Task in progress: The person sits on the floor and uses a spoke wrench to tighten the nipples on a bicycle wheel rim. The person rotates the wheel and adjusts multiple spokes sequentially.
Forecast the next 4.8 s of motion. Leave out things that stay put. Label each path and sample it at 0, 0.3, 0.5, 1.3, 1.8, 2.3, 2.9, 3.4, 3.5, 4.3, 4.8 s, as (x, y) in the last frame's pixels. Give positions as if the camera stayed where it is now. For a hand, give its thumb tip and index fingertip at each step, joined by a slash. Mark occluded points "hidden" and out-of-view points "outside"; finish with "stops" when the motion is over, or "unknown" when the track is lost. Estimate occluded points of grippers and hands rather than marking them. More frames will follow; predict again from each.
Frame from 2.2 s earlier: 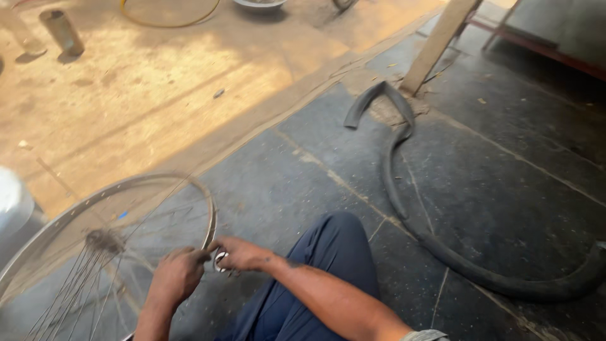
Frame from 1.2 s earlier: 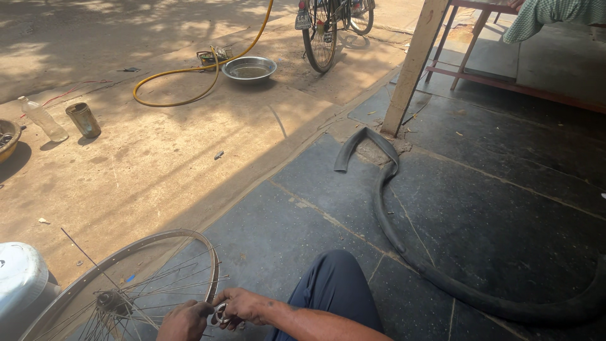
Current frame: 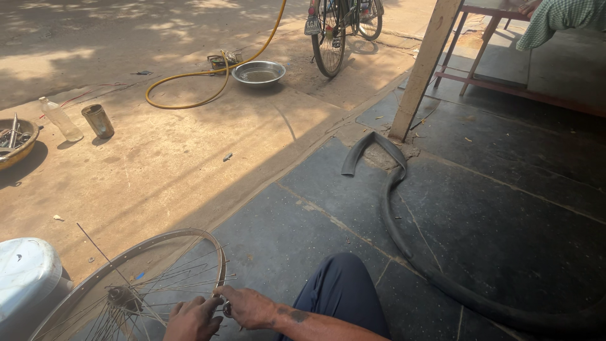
spoked metal bicycle wheel: (127, 299) (127, 301) (128, 298) (129, 293) (133, 292) (123, 316) (126, 311) (125, 311) (125, 311) (127, 309) (129, 307)
round metal spoke wrench: (227, 309) (227, 309) (227, 308) (228, 310) (231, 303) (237, 295) (224, 303) (227, 305) (225, 304) (227, 310) (228, 309)
left hand: (216, 320)/(218, 300) (229, 323)/(225, 299) (230, 323)/(225, 304) (220, 323)/(220, 299) (220, 313)/(226, 297) (206, 308)/(217, 300) stops
right hand: (227, 309)/(217, 292) (230, 307)/(218, 290) (230, 309)/(221, 292) (224, 296)/(230, 319) (227, 311)/(236, 312) (236, 293)/(233, 293) (226, 305)/(227, 316) (231, 308)/(226, 309) (237, 310)/(227, 308) (224, 307)/(220, 306) (224, 309)/(221, 301)

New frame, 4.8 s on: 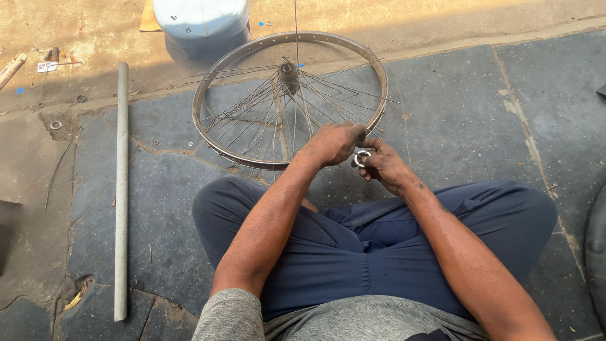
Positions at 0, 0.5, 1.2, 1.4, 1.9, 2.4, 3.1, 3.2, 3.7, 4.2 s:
left hand: (351, 141)/(360, 138) (352, 154)/(362, 150) (347, 152)/(359, 151) (350, 150)/(358, 151) (352, 148)/(356, 152) (354, 150)/(358, 149) (352, 149)/(357, 148) (349, 150)/(355, 147) (349, 152)/(350, 150) (343, 154)/(349, 152)
right hand: (361, 156)/(359, 146) (367, 147)/(365, 148) (361, 158)/(362, 161) (361, 158)/(362, 158) (360, 172)/(359, 158) (363, 159)/(360, 145) (363, 154)/(362, 140) (361, 155)/(359, 141) (357, 159)/(361, 146) (361, 165)/(361, 155)

